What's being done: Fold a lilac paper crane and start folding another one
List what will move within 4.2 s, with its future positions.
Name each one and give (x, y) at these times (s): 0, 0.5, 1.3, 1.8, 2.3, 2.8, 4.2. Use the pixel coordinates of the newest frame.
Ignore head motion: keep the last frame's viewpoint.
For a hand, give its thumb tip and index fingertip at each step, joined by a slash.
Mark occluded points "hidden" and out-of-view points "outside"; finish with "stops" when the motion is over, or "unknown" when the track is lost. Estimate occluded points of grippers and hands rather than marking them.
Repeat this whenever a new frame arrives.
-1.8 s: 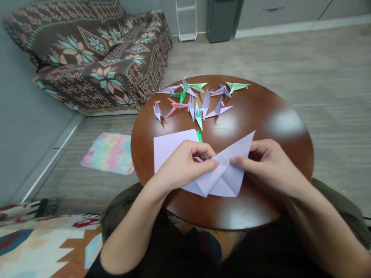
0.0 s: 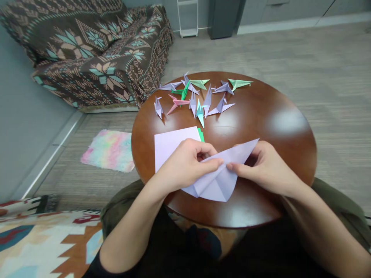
partly folded lilac paper sheet: (220, 175) (223, 174) (221, 184) (221, 180) (215, 169) (229, 161) (222, 158)
left hand: (224, 163)/(219, 172) (223, 171)/(221, 176) (217, 182)/(213, 185) (225, 175)/(217, 179) (226, 146)/(210, 164) (230, 142)/(222, 158) (219, 143)/(212, 138)
right hand: (224, 169)/(225, 169) (225, 168)/(222, 167) (233, 168)/(234, 169) (226, 159)/(231, 160) (242, 131)/(243, 143) (226, 152)/(226, 149) (261, 122)/(252, 131)

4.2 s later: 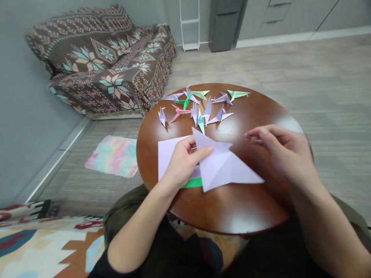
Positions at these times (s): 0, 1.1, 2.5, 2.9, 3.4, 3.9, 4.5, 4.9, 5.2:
partly folded lilac paper sheet: (221, 164) (211, 151) (244, 164) (241, 170) (240, 172) (242, 169) (240, 172) stops
left hand: (218, 150)/(212, 145) (209, 138)/(215, 138) (216, 146)/(204, 148) (233, 163)/(227, 161) (232, 158)/(226, 162) (215, 141)/(213, 147) (229, 160)/(222, 165) (226, 155)/(223, 161) (213, 142)/(213, 147)
right hand: (256, 132)/(248, 139) (222, 161)/(220, 165) (241, 166)/(249, 175) (231, 166)/(234, 162) (233, 165)/(232, 173) (237, 164)/(239, 173) (231, 165)/(232, 173) stops

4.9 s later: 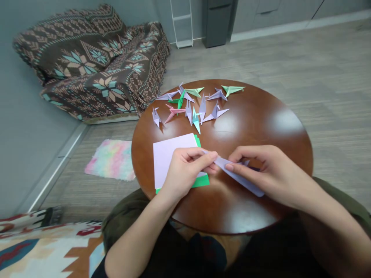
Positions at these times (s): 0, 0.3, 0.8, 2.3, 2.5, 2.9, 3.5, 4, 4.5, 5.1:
partly folded lilac paper sheet: (237, 175) (236, 172) (237, 176) (213, 211) (211, 203) (212, 194) (212, 192) (211, 187) (203, 200) (201, 202)
left hand: (220, 155)/(218, 161) (206, 142)/(206, 147) (219, 152)/(213, 164) (235, 173)/(220, 183) (236, 168)/(234, 182) (233, 163)/(235, 183) (229, 162)/(233, 183) (230, 167)/(232, 185) (230, 187)/(225, 208) (225, 189)/(225, 207)
right hand: (224, 166)/(228, 176) (225, 164)/(230, 174) (223, 163)/(226, 175) (223, 165)/(226, 168) (227, 158)/(231, 163) (226, 156)/(234, 164) (223, 163)/(232, 171) (225, 157)/(234, 164) (230, 180)/(231, 187) (225, 182)/(226, 190)

